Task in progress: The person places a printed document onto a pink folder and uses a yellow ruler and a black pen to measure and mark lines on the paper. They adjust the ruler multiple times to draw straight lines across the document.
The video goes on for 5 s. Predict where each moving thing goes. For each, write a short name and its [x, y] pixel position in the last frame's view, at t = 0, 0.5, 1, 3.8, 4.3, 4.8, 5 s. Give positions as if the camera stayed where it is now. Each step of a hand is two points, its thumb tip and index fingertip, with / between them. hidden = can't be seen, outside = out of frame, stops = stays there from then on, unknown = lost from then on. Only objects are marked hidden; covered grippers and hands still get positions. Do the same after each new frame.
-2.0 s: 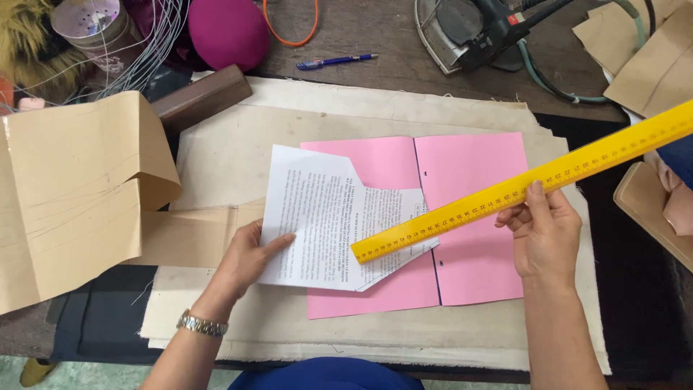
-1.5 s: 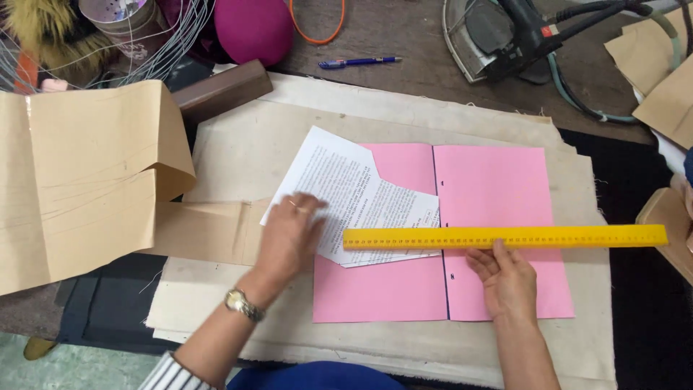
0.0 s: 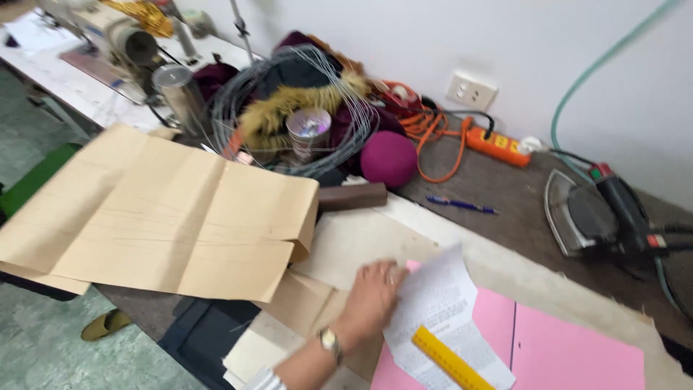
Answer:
white printed paper sheet: [444, 322] [415, 289] stops
large folded brown pattern paper: [173, 217] [173, 217] [173, 217] hidden outside [163, 204] [179, 218]
black pen: hidden hidden hidden [195, 246] [224, 111] [296, 239] [318, 278]
left hand: [389, 297]/[406, 266] [326, 329]/[321, 298] [175, 285]/[153, 256] unknown

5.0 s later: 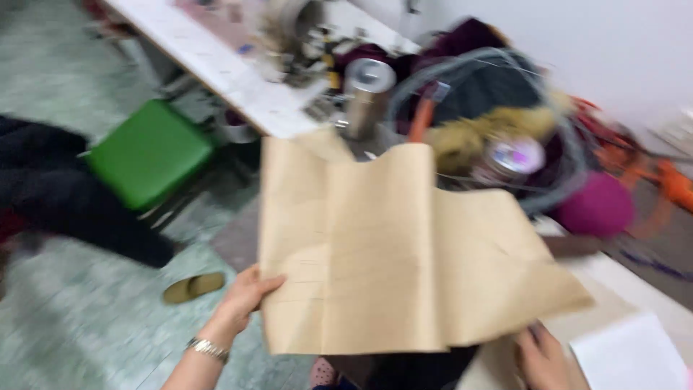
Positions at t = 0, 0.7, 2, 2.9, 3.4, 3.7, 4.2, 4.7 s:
white printed paper sheet: [633, 358] [633, 358] outside stops
large folded brown pattern paper: [401, 255] [323, 245] [398, 272] stops
black pen: [535, 336] outside outside outside outside outside outside outside
left hand: [284, 279]/[283, 269] [256, 302]/[251, 294] [612, 369]/[611, 341] outside outside outside outside outside
right hand: [514, 323]/[511, 338] outside outside outside outside outside outside outside

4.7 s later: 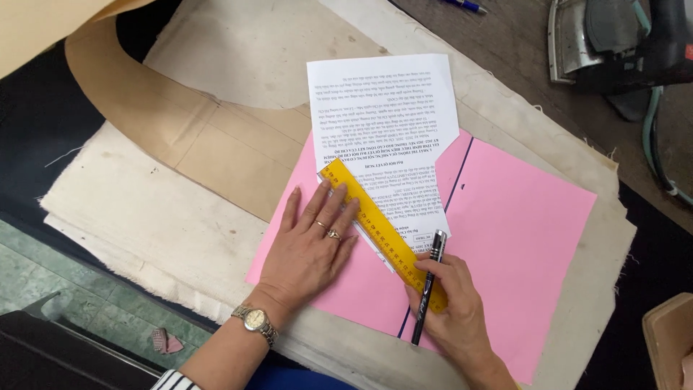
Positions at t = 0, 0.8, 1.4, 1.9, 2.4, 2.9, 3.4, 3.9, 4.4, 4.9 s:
yellow ruler: [424, 285] [423, 282] [420, 282] [420, 282] [420, 286] [422, 286] [412, 269] stops
black pen: [429, 287] [429, 288] [429, 287] [428, 287] [428, 287] [478, 234] [430, 115] [367, 48] [348, 6] [392, 36]
right hand: [406, 288]/[418, 263] [408, 291]/[418, 263] [409, 291]/[416, 262] [408, 290]/[416, 262] [407, 288]/[416, 261] [448, 220]/[438, 204] [421, 108]/[389, 125] [358, 49]/[358, 48] [371, 25]/[349, 2] [387, 9]/[369, 42]

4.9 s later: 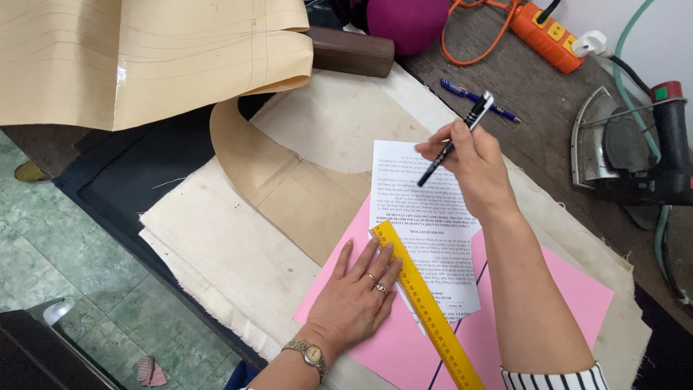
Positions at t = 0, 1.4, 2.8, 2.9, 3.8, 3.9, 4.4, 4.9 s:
black pen: [455, 140] [390, 111] [399, 247] [405, 268] [429, 271] [424, 268] [508, 270] [465, 198]
black and silver pen cap: hidden hidden hidden hidden [396, 275] [393, 271] [326, 269] [338, 104]
left hand: [397, 296]/[401, 261] [393, 295]/[398, 260] [383, 255]/[356, 262] [387, 271]/[361, 273] [406, 288]/[368, 278] [390, 285]/[374, 275] [393, 244]/[365, 241] [339, 121]/[323, 108]
right hand: [455, 122]/[434, 140] [378, 107]/[378, 126] [417, 256]/[409, 255] [424, 271]/[422, 268] [427, 277]/[451, 277] [426, 280]/[439, 277] [492, 285]/[499, 290] [466, 192]/[455, 169]

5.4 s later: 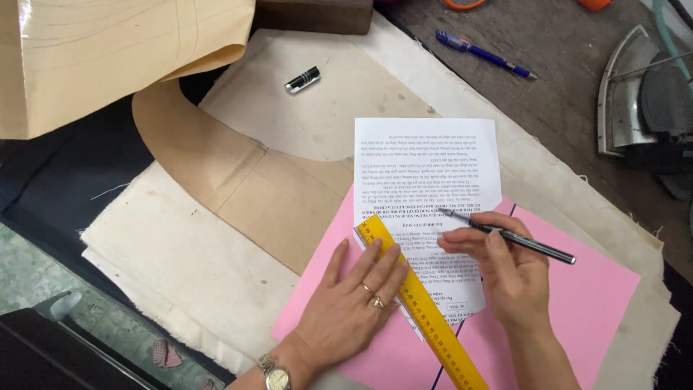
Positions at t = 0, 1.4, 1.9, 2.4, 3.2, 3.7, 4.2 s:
black pen: [507, 235] [401, 191] [397, 198] [394, 199] [411, 184] [447, 196] [527, 321]
left hand: [396, 301]/[405, 262] [392, 290]/[398, 262] [387, 289]/[396, 261] [388, 287]/[395, 262] [390, 288]/[395, 264] [391, 294]/[396, 265] [431, 324]/[432, 310]
right hand: [491, 234]/[474, 220] [377, 207]/[375, 209] [371, 214]/[368, 215] [369, 215]/[366, 215] [387, 199]/[385, 202] [418, 209]/[416, 207] [500, 308]/[485, 295]

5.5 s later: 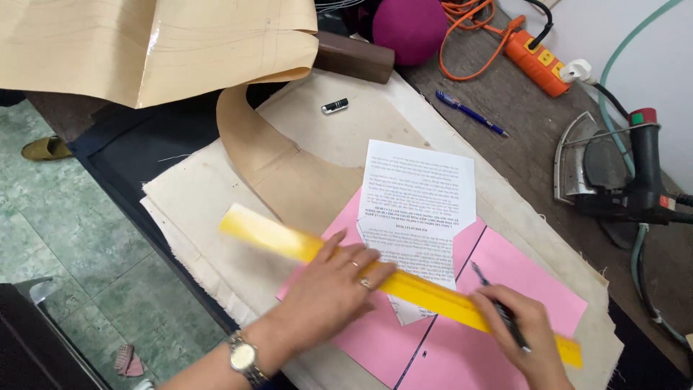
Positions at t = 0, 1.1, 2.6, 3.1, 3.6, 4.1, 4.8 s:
yellow ruler: [398, 284] [330, 247] stops
black pen: [501, 308] [424, 210] stops
left hand: [376, 302]/[391, 265] [349, 244]/[358, 229] stops
right hand: [473, 301]/[470, 302] [399, 225]/[405, 200] stops

